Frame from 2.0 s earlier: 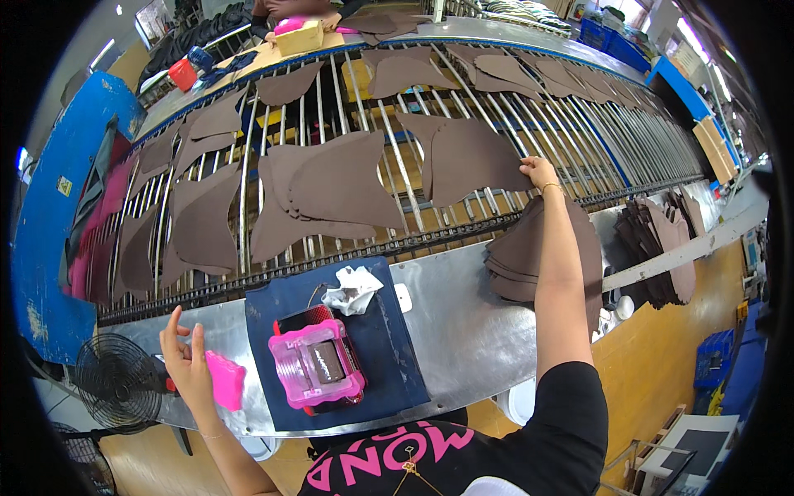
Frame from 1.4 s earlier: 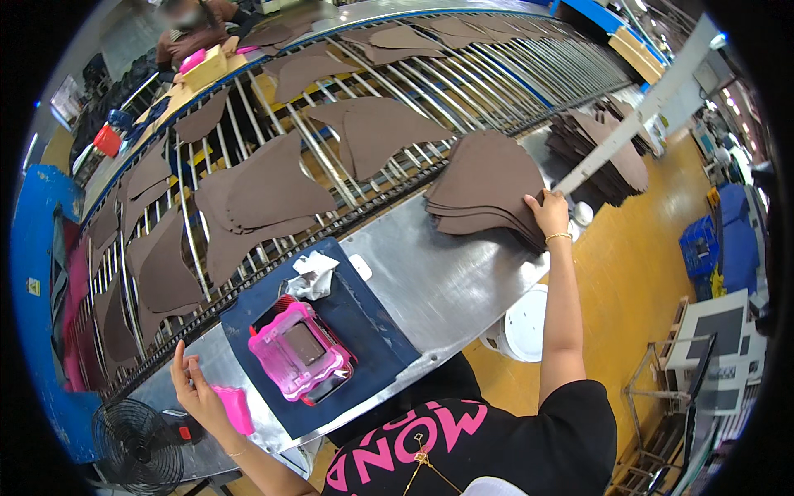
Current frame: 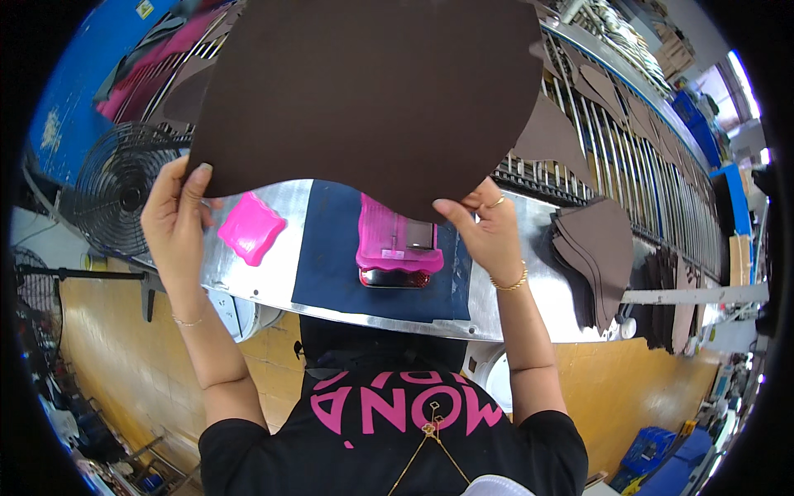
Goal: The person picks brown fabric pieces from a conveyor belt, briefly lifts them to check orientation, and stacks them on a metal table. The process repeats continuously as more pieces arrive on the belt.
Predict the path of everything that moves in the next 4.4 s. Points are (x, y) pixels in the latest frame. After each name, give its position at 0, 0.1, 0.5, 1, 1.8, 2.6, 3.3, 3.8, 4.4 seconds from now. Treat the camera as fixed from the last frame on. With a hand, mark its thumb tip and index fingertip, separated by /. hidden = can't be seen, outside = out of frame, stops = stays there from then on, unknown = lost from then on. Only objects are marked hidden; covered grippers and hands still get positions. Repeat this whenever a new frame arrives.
brown fabric piece: (378, 93) (365, 92) (392, 133) (538, 237) (580, 161) (545, 114) (522, 109) stops
brown fabric piece: (599, 246) (599, 246) (599, 246) (599, 246) (599, 246) (599, 246) (603, 243) (608, 243) (550, 82)
left hand: (206, 169)/(208, 159) (189, 173)/(190, 161) (247, 195)/(248, 187) (402, 211)/(400, 203) (609, 82)/(620, 71) (206, 178)/(184, 157) (270, 170)/(274, 164) (272, 182)/(275, 180) (372, 145)/(353, 100)
right hand: (439, 204)/(443, 185) (421, 207)/(425, 190) (456, 230)/(456, 221) (556, 274)/(557, 270) (604, 222)/(601, 230) (550, 133)/(552, 135) (607, 288)/(614, 295) (612, 294)/(626, 294) (598, 213)/(598, 200)

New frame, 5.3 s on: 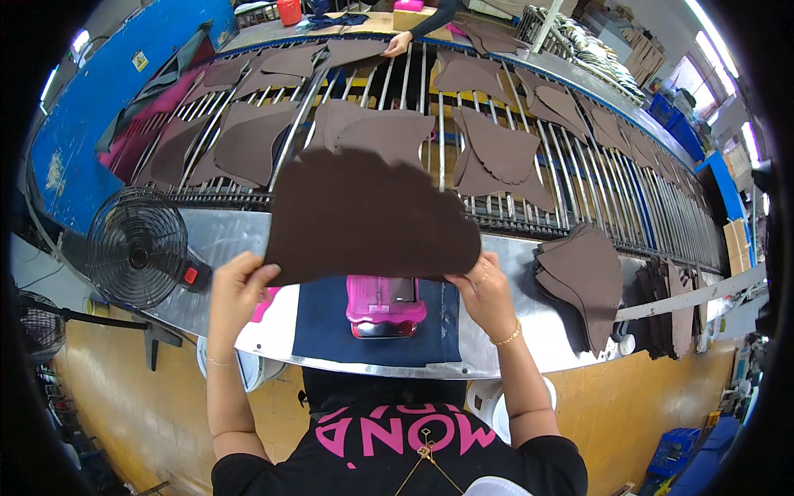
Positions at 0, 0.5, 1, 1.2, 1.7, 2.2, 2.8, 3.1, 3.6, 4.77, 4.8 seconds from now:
brown fabric piece: (370, 221) (548, 285) (547, 209) (521, 214) (502, 146) (525, 158) (510, 161) stops
brown fabric piece: (586, 273) (586, 273) (586, 273) (586, 273) (586, 273) (586, 273) (586, 273) (592, 270) (593, 273) (339, 160) (337, 161)
left hand: (274, 269)/(270, 273) (423, 291)/(419, 279) (531, 142)/(534, 136) (530, 162)/(531, 155) (428, 165)/(443, 120) (267, 222)/(256, 195) (282, 233)/(270, 205) (307, 239)/(297, 207) (300, 254)/(286, 221) (203, 233)/(206, 224) (202, 236)/(206, 227)
right hand: (450, 277)/(456, 274) (558, 316)/(565, 311) (592, 239)/(633, 228) (531, 210)/(538, 204) (493, 187)/(502, 182) (508, 184)/(516, 186) (596, 295)/(613, 297) (594, 315)/(609, 321) (593, 312)/(610, 311) (400, 265)/(405, 245) (398, 267)/(402, 248)

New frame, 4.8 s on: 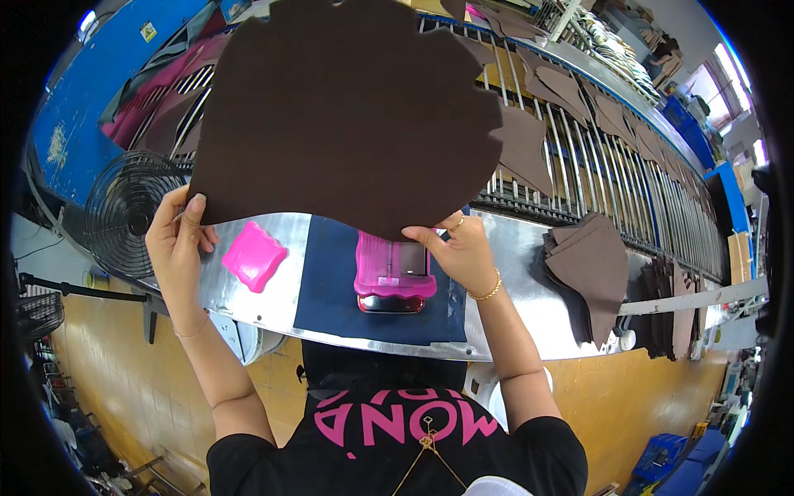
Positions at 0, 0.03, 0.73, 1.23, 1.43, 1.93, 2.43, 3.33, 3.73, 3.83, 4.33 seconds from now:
brown fabric piece: (347, 122) (344, 123) (505, 244) (614, 201) (635, 153) (587, 150) (573, 156) stops
brown fabric piece: (593, 263) (593, 263) (593, 263) (593, 263) (593, 263) (593, 263) (593, 263) (624, 248) (449, 133) (391, 128) (348, 168)
left hand: (199, 196)/(204, 186) (199, 199)/(203, 189) (365, 227)/(363, 222) (454, 221)/(451, 208) (396, 194)/(396, 185) (287, 215)/(283, 213) (312, 211)/(314, 202) (330, 224)/(333, 208) (311, 191)/(317, 186) (256, 187)/(265, 189) (232, 223)/(233, 220)
right hand: (408, 233)/(413, 212) (405, 234)/(410, 215) (515, 276)/(519, 268) (609, 292)/(609, 280) (610, 228)/(614, 213) (572, 177)/(576, 171) (612, 267)/(624, 269) (628, 300)/(631, 289) (524, 222)/(521, 201) (469, 225)/(470, 205) (436, 233)/(433, 225)

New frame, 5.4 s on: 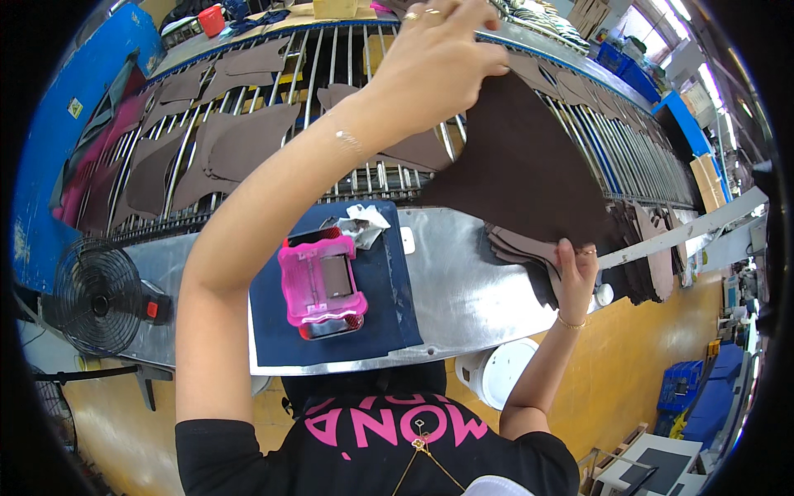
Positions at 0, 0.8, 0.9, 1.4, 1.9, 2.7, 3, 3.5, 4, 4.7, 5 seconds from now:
brown fabric piece: (521, 167) (495, 102) (491, 107) (482, 122) (482, 122) (482, 122) (482, 122) (482, 122) (482, 122) (482, 122) hidden
brown fabric piece: (546, 225) (546, 225) (546, 225) (546, 225) (551, 229) (438, 149) (288, 166) (273, 199) (463, 253) (508, 126) (486, 138)
left hand: (487, 77)/(494, 68) (199, 195)/(173, 162) (177, 233)/(150, 209) (180, 245)/(152, 224) (198, 247)/(170, 225) (277, 238)/(269, 205) (185, 261)/(189, 253) (171, 285)/(172, 284) (320, 275)/(318, 270) (289, 257)/(275, 229) (246, 275)/(232, 251)
right hand: (557, 237)/(556, 237) (514, 133)/(515, 128) (510, 134)/(513, 131) (551, 160)/(554, 163) (563, 263)/(584, 270) (549, 217)/(553, 192) (377, 251)/(381, 217) (353, 260)/(351, 253) (490, 278)/(493, 272) (560, 153)/(558, 145) (529, 151)/(530, 144)

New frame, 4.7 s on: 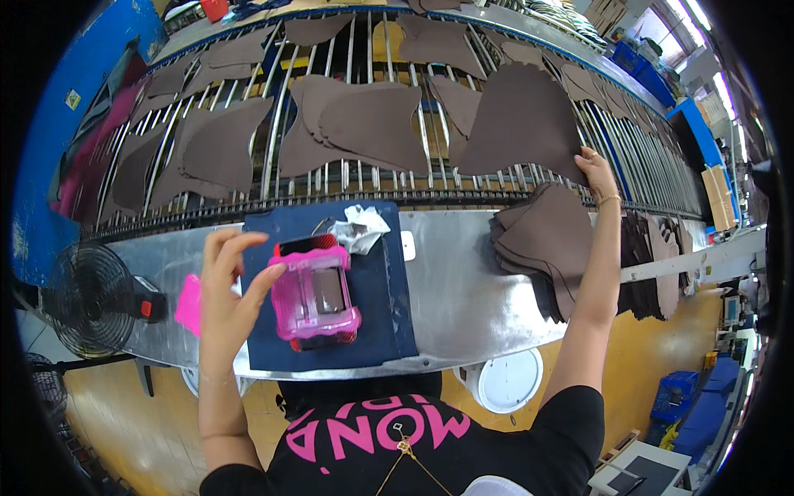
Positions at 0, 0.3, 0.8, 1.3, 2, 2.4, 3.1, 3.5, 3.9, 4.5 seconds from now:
brown fabric piece: (521, 124) (496, 134) (480, 132) stops
brown fabric piece: (552, 236) (552, 236) (552, 236) (564, 241) (363, 157) (255, 164) (365, 241) (517, 270) (560, 203) (440, 116)
left hand: (277, 271)/(261, 242) (234, 284)/(219, 259) (239, 280)/(221, 248) (248, 278)/(235, 246) (248, 252)/(236, 221) (142, 281)/(149, 272) (234, 290)/(232, 284) (349, 296)/(344, 286) (442, 136)/(448, 134) (437, 92)/(475, 33)
right hand: (574, 157)/(573, 148) (541, 151)/(543, 143) (585, 201)/(585, 202) (575, 276)/(591, 276) (503, 246)/(499, 227) (346, 261)/(349, 237) (422, 280)/(421, 273) (538, 304)/(542, 305) (580, 269)/(581, 261) (430, 149)/(427, 145)

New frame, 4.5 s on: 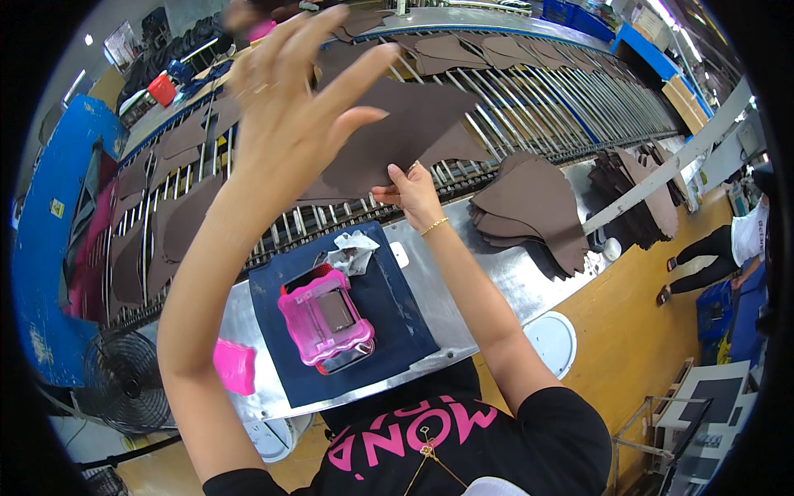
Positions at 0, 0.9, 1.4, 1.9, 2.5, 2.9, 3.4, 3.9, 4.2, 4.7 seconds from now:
brown fabric piece: (395, 130) (419, 127) stops
brown fabric piece: (536, 205) (536, 205) (538, 197) (543, 193) (255, 222) (243, 241) (383, 264) (511, 188) (530, 95) (500, 107)
left hand: (365, 114)/(374, 57) (190, 323)/(159, 308) (214, 310)/(184, 290) (229, 320)/(193, 298) (186, 325)/(188, 314) (163, 350)/(163, 344) (270, 317)/(266, 314) (361, 266)/(354, 246) (281, 266)/(266, 233) (219, 321)/(200, 298)
right hand: (392, 163)/(389, 160) (431, 137)/(423, 151) (556, 243)/(580, 241) (570, 228)/(575, 215) (371, 268)/(369, 242) (330, 299)/(326, 289) (444, 278)/(440, 274) (554, 239)/(551, 231) (547, 158)/(546, 148) (502, 129)/(507, 126)

